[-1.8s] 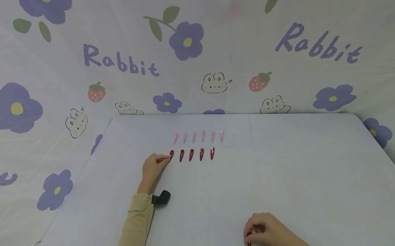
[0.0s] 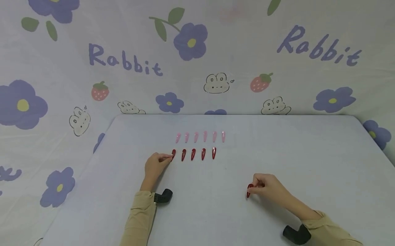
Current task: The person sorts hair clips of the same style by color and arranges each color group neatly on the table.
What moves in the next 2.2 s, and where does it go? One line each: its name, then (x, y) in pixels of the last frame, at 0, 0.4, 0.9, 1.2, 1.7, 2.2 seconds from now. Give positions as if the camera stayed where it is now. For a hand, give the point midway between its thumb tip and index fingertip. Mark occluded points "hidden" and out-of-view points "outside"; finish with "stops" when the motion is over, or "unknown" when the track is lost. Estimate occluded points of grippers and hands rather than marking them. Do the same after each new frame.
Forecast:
red hair clip: (249, 191) (240, 173) (231, 156) (225, 153) stops
right hand: (250, 183) (239, 168) (232, 153) (227, 149) stops

